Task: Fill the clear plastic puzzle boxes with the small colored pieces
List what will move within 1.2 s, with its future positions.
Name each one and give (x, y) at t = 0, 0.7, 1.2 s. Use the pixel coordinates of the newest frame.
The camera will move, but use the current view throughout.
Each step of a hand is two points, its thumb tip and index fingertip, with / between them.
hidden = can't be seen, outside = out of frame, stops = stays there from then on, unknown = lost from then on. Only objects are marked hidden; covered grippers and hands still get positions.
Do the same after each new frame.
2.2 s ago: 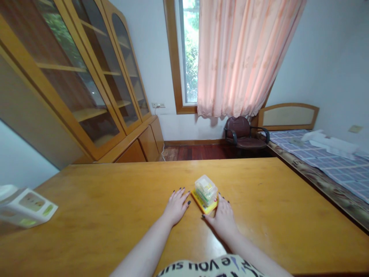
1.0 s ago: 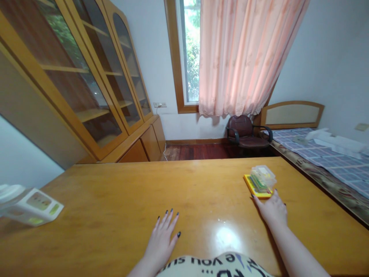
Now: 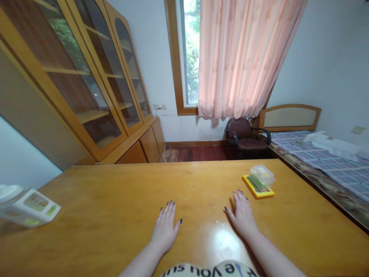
left hand: (179, 220)/(175, 205) (197, 193)/(189, 181) unknown
right hand: (228, 208)/(235, 194) (202, 191)/(209, 180) unknown

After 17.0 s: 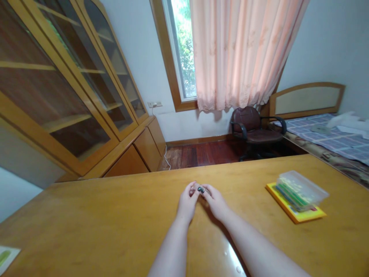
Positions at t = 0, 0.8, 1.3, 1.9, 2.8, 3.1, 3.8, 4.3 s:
left hand: (199, 189)/(197, 183) (200, 188)/(200, 185) (200, 187)/(199, 183) (192, 183)/(193, 181) (199, 187)/(197, 179) (201, 190)/(197, 178) (205, 196)/(202, 180) (196, 185)/(192, 178)

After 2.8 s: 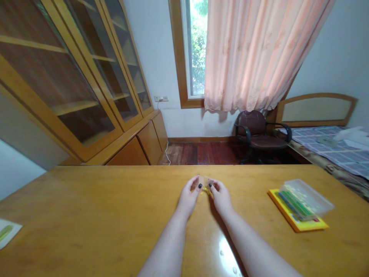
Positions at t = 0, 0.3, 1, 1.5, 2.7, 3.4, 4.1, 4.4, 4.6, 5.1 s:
small clear box of bright yellow pieces: (205, 185) (205, 185) (205, 186) (199, 184) (173, 183) (164, 191) (164, 188) stops
clear box of pale yellow pieces: (308, 197) (308, 197) (308, 197) (308, 197) (308, 197) (303, 192) (298, 188) (300, 185) (253, 172) (220, 182)
left hand: (200, 185)/(199, 177) (203, 188)/(199, 176) (206, 195)/(204, 179) (198, 183)/(194, 176) (180, 186)/(169, 179) (184, 186)/(175, 177) (186, 186)/(180, 176) (187, 187)/(180, 177) (199, 193)/(194, 180) (208, 197)/(203, 182)
right hand: (210, 186)/(208, 181) (211, 185)/(208, 180) (213, 184)/(211, 179) (202, 194)/(203, 180) (209, 186)/(207, 182) (285, 167)/(299, 160) (283, 186)/(296, 177) (282, 179)/(300, 171) (245, 177)/(254, 161) (215, 185)/(218, 177)

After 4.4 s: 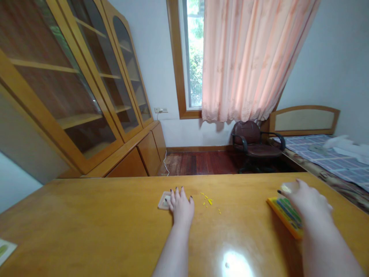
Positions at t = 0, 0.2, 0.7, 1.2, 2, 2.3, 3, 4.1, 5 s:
clear box of pale yellow pieces: (295, 192) (252, 181) (222, 191) (222, 192) (211, 197) stops
left hand: (189, 198)/(182, 188) (201, 204)/(196, 190) (210, 207)/(205, 192) (225, 226)/(223, 203) (210, 199)/(205, 187) (209, 196)/(204, 188) (210, 197)/(204, 189) (214, 204)/(200, 186) (218, 207)/(200, 184)
right hand: (279, 187)/(295, 179) (245, 185)/(252, 170) (217, 194)/(219, 186) (222, 189)/(220, 187) (213, 202)/(207, 192) (214, 201)/(207, 195) (217, 199)/(212, 198) (217, 196)/(212, 194) (219, 195)/(214, 194)

